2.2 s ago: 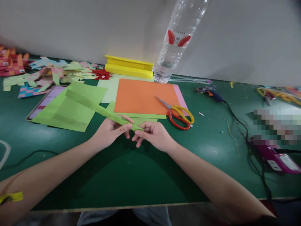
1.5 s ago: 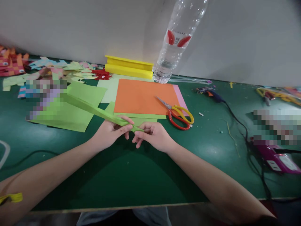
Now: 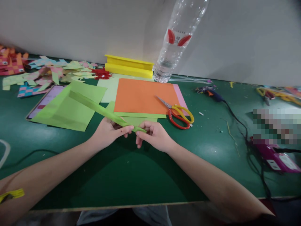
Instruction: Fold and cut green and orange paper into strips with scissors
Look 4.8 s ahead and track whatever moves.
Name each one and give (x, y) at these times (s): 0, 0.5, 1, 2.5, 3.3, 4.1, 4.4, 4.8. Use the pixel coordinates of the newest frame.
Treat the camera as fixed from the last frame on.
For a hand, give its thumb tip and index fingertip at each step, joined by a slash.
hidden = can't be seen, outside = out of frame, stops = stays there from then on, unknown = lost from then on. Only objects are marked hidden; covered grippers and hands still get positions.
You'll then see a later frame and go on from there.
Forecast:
folded green paper strip: (108, 115) (109, 116) (105, 117) (127, 98) (132, 132) (123, 130) stops
left hand: (134, 127)/(129, 131) (135, 131)/(130, 135) (133, 125)/(129, 133) (89, 93)/(90, 102) (130, 133)/(134, 128) (137, 170)/(150, 148) (137, 170)/(149, 148) (136, 161)/(146, 150)
right hand: (136, 134)/(139, 135) (133, 136)/(137, 139) (137, 130)/(141, 134) (157, 114)/(162, 116) (155, 114)/(154, 115) (145, 129)/(145, 133) (144, 130)/(144, 133) (142, 140)/(149, 143)

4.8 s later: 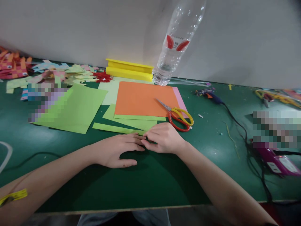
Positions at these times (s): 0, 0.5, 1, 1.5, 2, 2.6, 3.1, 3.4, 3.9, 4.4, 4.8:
folded green paper strip: (123, 130) (124, 130) (127, 132) (124, 131) (125, 131) (126, 132) (124, 131) (123, 131) (123, 131) (122, 132) (122, 136)
left hand: (136, 163)/(146, 152) (120, 156)/(134, 144) (118, 140)/(126, 137) (115, 131)/(118, 134) (117, 136)/(121, 138) (118, 134)/(122, 137) (116, 127)/(115, 134) (115, 125)/(110, 133) (115, 124)/(110, 132) (115, 127)/(111, 134) (118, 130)/(111, 136)
right hand: (142, 142)/(149, 145) (144, 137)/(151, 143) (144, 136)/(151, 142) (135, 153)/(136, 143) (131, 158)/(130, 143) (137, 144)/(144, 144) (143, 136)/(155, 142) (145, 134)/(156, 140) (147, 133)/(157, 140) (145, 134)/(153, 138) (142, 139)/(145, 135)

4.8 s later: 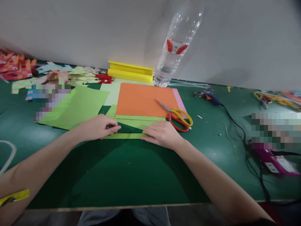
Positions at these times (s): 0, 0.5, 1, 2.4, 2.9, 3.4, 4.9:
folded green paper strip: (123, 136) (129, 136) (130, 135) (121, 136) (120, 134) (119, 134) (111, 134)
left hand: (120, 129)/(113, 136) (130, 137)/(132, 135) (129, 136)/(131, 133) (114, 128)/(126, 127) (111, 126)/(124, 125) (121, 127)/(123, 126) (129, 133)/(132, 129)
right hand: (142, 138)/(146, 135) (142, 138)/(143, 134) (144, 133)/(144, 130) (180, 110)/(174, 111) (178, 116)/(178, 113) (174, 120)/(178, 115) (175, 120)/(180, 110)

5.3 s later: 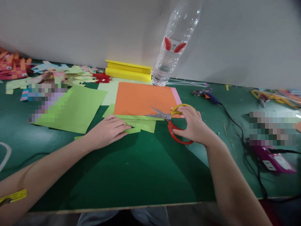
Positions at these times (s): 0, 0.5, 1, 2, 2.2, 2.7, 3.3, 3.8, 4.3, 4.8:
scissors with red and yellow handles: (169, 117) (164, 129) (163, 131) (164, 131) (163, 131) (163, 132) (166, 128) (161, 134) (162, 135) (164, 131)
left hand: (127, 133)/(130, 130) (127, 134)/(130, 130) (128, 133)/(130, 130) (129, 135)/(135, 129) (129, 135)/(135, 131) (129, 135)/(133, 133) (129, 137)/(132, 133) (129, 137)/(129, 135) stops
right hand: (172, 128)/(173, 114) (172, 139)/(166, 125) (170, 137)/(164, 125) (173, 136)/(164, 125) (172, 136)/(163, 125) (172, 137)/(164, 126) (173, 136)/(168, 124) (170, 139)/(162, 127) (171, 139)/(163, 128) (173, 139)/(166, 126)

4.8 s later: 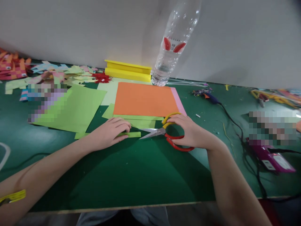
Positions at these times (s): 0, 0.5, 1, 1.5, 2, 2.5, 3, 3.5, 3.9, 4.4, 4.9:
left hand: (128, 136)/(127, 135) (129, 136)/(127, 136) (128, 135)/(135, 135) (129, 137)/(137, 134) (128, 136)/(139, 137) (129, 141)/(139, 138) (130, 142)/(139, 139) (130, 143)/(140, 139) (129, 139)/(138, 139) (127, 134)/(131, 139) (128, 135)/(135, 136)

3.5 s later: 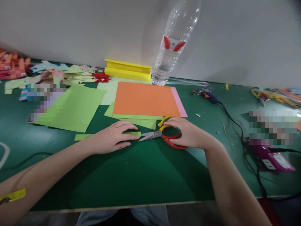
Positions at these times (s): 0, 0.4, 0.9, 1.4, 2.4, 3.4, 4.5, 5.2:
scissors with red and yellow handles: (161, 134) (161, 133) (161, 133) (161, 133) (160, 134) (157, 135) (156, 139) (166, 132)
left hand: (130, 142)/(140, 139) (129, 138)/(137, 138) (127, 134)/(131, 138) (128, 135)/(135, 135) (124, 135)/(139, 134) (122, 134)/(138, 134) (121, 133)/(138, 133) (129, 134)/(131, 132)
right hand: (169, 139)/(162, 129) (169, 139)/(162, 128) (170, 139)/(162, 129) (170, 139)/(162, 129) (170, 139)/(160, 128) (164, 140)/(158, 129) (163, 143)/(157, 132) (171, 139)/(168, 128)

